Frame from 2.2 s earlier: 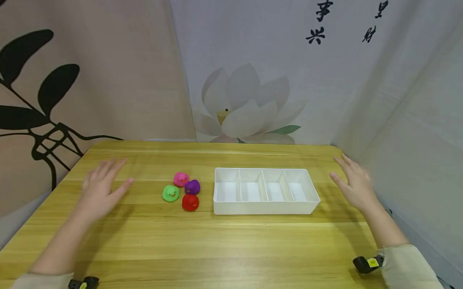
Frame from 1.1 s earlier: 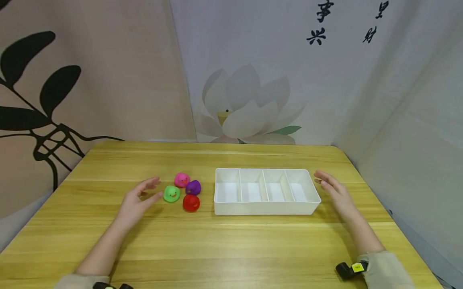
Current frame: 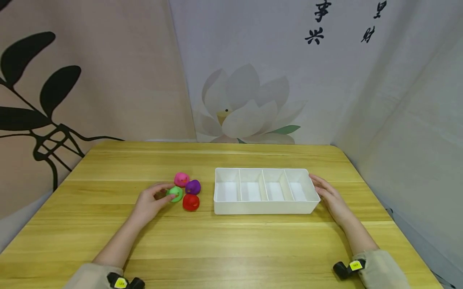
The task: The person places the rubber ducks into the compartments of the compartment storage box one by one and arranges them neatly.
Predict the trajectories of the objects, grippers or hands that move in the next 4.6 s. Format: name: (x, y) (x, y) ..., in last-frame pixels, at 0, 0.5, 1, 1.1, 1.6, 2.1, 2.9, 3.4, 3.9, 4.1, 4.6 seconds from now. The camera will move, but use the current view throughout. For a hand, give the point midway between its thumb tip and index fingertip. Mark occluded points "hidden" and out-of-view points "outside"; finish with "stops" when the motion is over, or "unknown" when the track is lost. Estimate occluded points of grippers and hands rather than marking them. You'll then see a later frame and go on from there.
green rubber duck: (175, 194) (175, 189) (188, 187) (192, 187) (214, 187) (238, 189) (272, 185) (284, 178) (293, 179) (297, 180) (301, 182)
left hand: (171, 190) (170, 184) (183, 183) (187, 183) (210, 184) (236, 185) (269, 182) (281, 175) (291, 176) (295, 177) (299, 179)

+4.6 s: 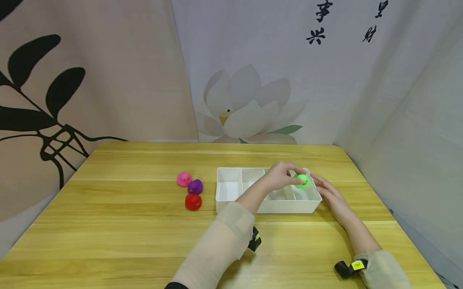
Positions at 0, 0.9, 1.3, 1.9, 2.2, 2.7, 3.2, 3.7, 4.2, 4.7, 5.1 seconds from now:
green rubber duck: (302, 181) (299, 186) (301, 190) stops
left hand: (300, 178) (298, 185) (300, 187) (299, 189) (299, 189) (300, 186) (300, 180) (286, 181) (263, 190) (238, 191) (216, 192)

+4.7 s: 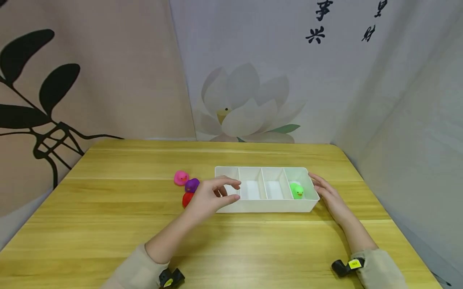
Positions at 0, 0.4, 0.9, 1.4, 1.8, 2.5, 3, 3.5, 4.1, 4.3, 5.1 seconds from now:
red rubber duck: (187, 199) (187, 199) (187, 199) (187, 199) (192, 202) (192, 201) (203, 198) (215, 193) (239, 185) (249, 182) (272, 178)
left hand: (237, 191) (214, 192) (195, 193) (188, 195) (190, 198) (190, 198) (201, 196) (213, 191) (236, 182) (247, 180) (270, 176)

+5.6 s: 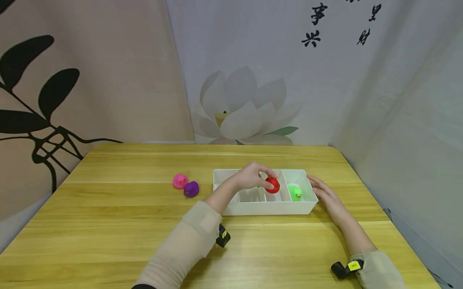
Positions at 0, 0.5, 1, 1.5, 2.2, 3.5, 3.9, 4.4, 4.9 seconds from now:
left hand: (270, 183) (270, 186) (270, 189) (270, 191) (269, 180) (217, 177) (198, 180) (187, 185) (186, 187)

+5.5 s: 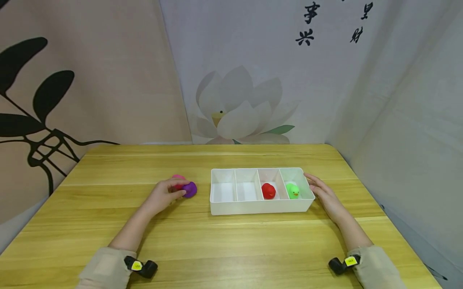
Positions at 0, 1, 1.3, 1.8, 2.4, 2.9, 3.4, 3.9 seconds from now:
purple rubber duck: (190, 189) (193, 184) (203, 182) (218, 181) (236, 180) (245, 184) (246, 188) (245, 191)
left hand: (184, 187) (191, 181) (200, 181) (216, 181) (233, 179) (243, 183) (245, 187) (244, 189)

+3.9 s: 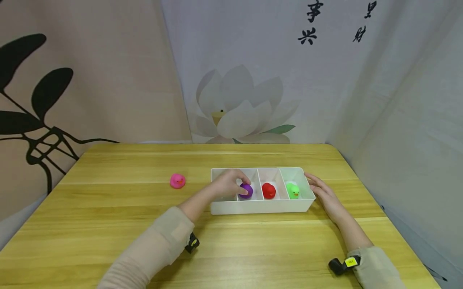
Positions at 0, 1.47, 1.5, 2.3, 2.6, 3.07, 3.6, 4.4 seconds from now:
left hand: (244, 189) (225, 179) (223, 179) (184, 176) (176, 174) (173, 174) (174, 176) (174, 178)

